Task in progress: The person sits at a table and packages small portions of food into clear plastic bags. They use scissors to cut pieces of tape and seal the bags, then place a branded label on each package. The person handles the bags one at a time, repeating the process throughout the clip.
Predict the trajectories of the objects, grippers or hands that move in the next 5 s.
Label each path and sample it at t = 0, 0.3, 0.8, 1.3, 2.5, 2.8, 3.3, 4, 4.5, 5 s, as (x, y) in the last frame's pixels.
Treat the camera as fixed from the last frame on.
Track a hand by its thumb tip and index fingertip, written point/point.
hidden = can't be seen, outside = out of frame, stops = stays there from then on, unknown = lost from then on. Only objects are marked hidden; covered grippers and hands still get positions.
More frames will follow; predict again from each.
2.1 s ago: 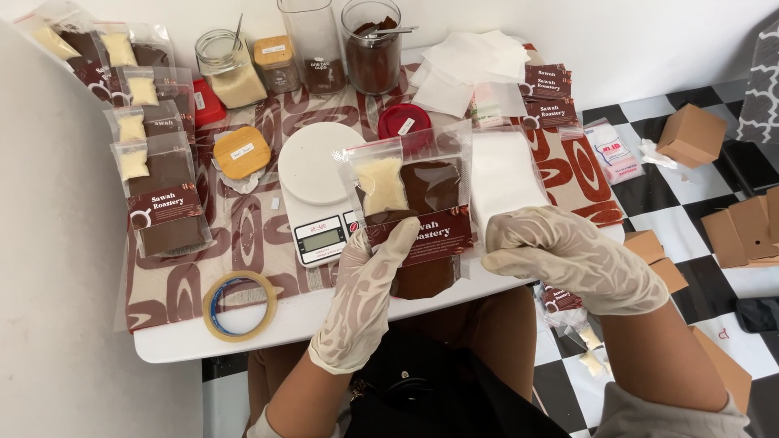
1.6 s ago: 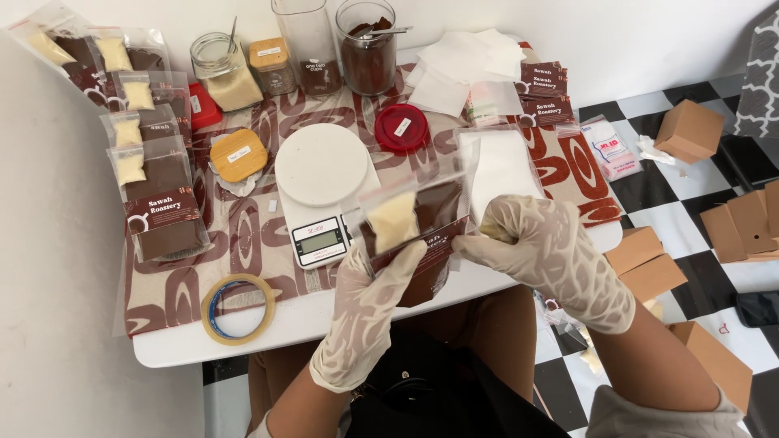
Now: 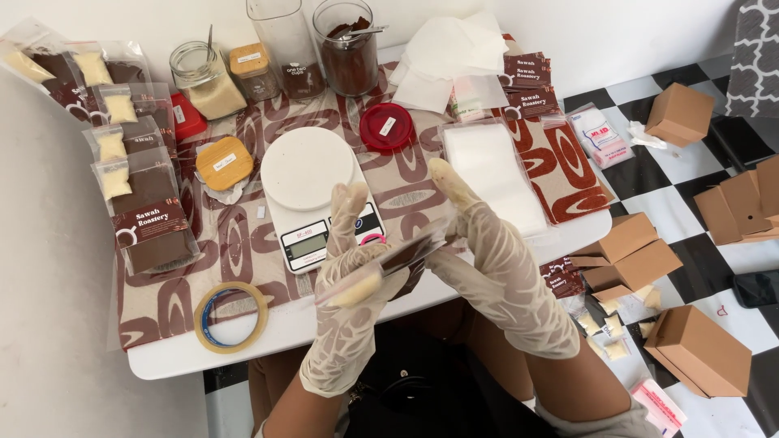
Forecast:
clear coffee bag with creamer sachet and brown label: (392, 262) (384, 245) (406, 209) (409, 222) (409, 222) (409, 222) (409, 222) (419, 224) (431, 229) (431, 226)
left hand: (390, 297)/(392, 243) (349, 276)/(365, 207) (319, 231)/(361, 210) (268, 268)/(303, 204) (370, 242)/(378, 223) (386, 244)/(379, 238) (420, 289)/(400, 293) (365, 250)/(356, 252) (385, 248)/(375, 246) (414, 244)/(390, 250)
right hand: (421, 256)/(431, 171) (424, 263)/(425, 171) (441, 222)/(455, 170) (432, 202)/(438, 172) (401, 236)/(399, 264) (398, 224)/(394, 237) (433, 185)/(457, 165) (405, 221)/(441, 200) (424, 230)/(431, 199) (428, 233)/(434, 200)

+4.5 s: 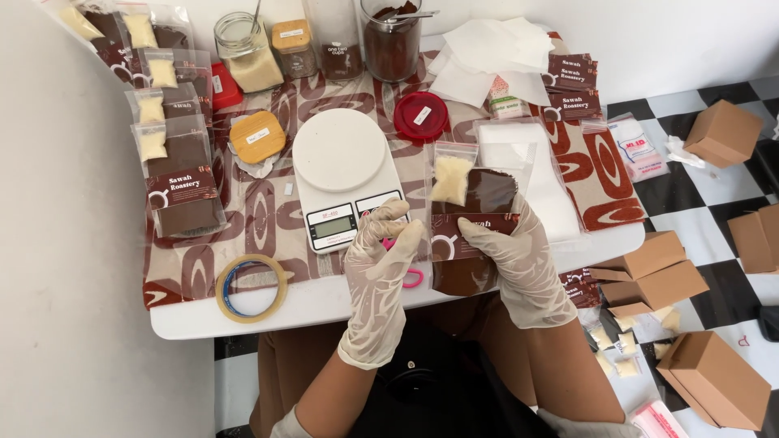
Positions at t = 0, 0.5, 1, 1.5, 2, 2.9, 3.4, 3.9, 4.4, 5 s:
clear coffee bag with creamer sachet and brown label: (475, 219) (474, 217) (474, 218) (474, 225) (485, 225) (509, 220) (487, 226) (459, 220) (453, 238) (459, 258)
left hand: (414, 236)/(405, 233) (445, 235)/(419, 239) (426, 229)/(411, 238) (436, 229)/(408, 234) (435, 237)/(394, 211) (391, 227)/(329, 179) (446, 245)/(367, 190) (435, 235)/(366, 172) (440, 235)/(387, 166) (452, 245)/(421, 182)
right hand: (458, 222)/(467, 191) (461, 225)/(470, 193) (465, 234)/(463, 201) (466, 247)/(453, 215) (439, 250)/(468, 198) (481, 234)/(505, 196) (466, 236)/(476, 211) (515, 230)/(524, 213) (500, 202)/(457, 178) (463, 233)/(473, 223)

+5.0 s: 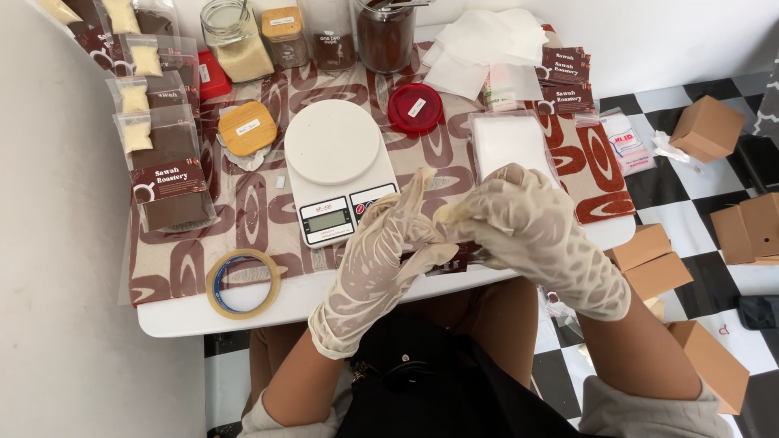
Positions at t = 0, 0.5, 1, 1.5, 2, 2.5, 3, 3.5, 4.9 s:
clear coffee bag with creamer sachet and brown label: (463, 254) (473, 252) (453, 263) (478, 253) (465, 223) (434, 209) (446, 215) stops
left hand: (452, 241)/(422, 177) (448, 238)/(420, 180) (447, 245)/(414, 184) (457, 248)/(417, 199) (395, 211)/(358, 177) (413, 213)/(334, 154) (329, 228)/(341, 179) (325, 232)/(388, 203) (350, 215)/(346, 186)
right hand: (461, 228)/(471, 217) (502, 178)/(493, 137) (469, 235)/(446, 200) (464, 262)/(448, 210) (597, 177)/(579, 122) (452, 227)/(448, 234) (461, 210)/(477, 176) (437, 214)/(436, 190) (450, 213)/(450, 216)

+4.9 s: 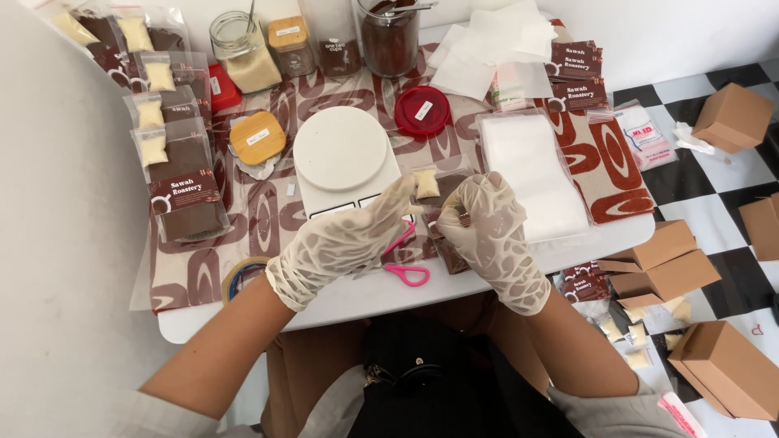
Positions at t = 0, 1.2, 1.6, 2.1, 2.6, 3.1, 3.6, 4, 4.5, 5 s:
clear coffee bag with creamer sachet and brown label: (448, 219) (448, 219) (448, 223) (461, 223) (471, 223) (468, 232) (469, 217) (510, 210) (528, 211) (496, 225)
left hand: (354, 218)/(349, 189) (385, 258)/(327, 223) (381, 263)/(334, 229) (376, 253)/(369, 239) (392, 224)/(383, 250) (432, 255)/(360, 210) (392, 240)/(357, 242) (352, 244)/(281, 217) (415, 251)/(411, 214) (398, 231)/(390, 226)
right hand: (453, 213)/(453, 217) (489, 199)/(509, 189) (450, 227)/(484, 206) (452, 225)/(485, 200) (476, 224)/(488, 177) (507, 238)/(482, 227) (458, 254)/(463, 209) (491, 221)/(511, 189) (490, 216)/(528, 183) (483, 243)/(507, 219)

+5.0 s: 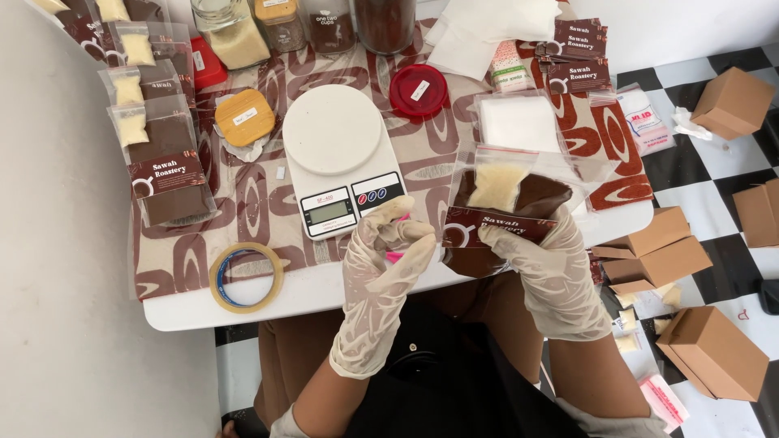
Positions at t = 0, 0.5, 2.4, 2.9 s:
clear coffee bag with creamer sachet and brown label: (505, 217) (497, 224) (489, 220) (500, 217)
left hand: (398, 220)/(389, 214) (370, 214)/(366, 226) (434, 234)/(393, 192) (444, 233)/(377, 203)
right hand: (487, 233)/(513, 208) (480, 237)/(509, 221) (471, 236)/(485, 214) (467, 231)/(490, 203)

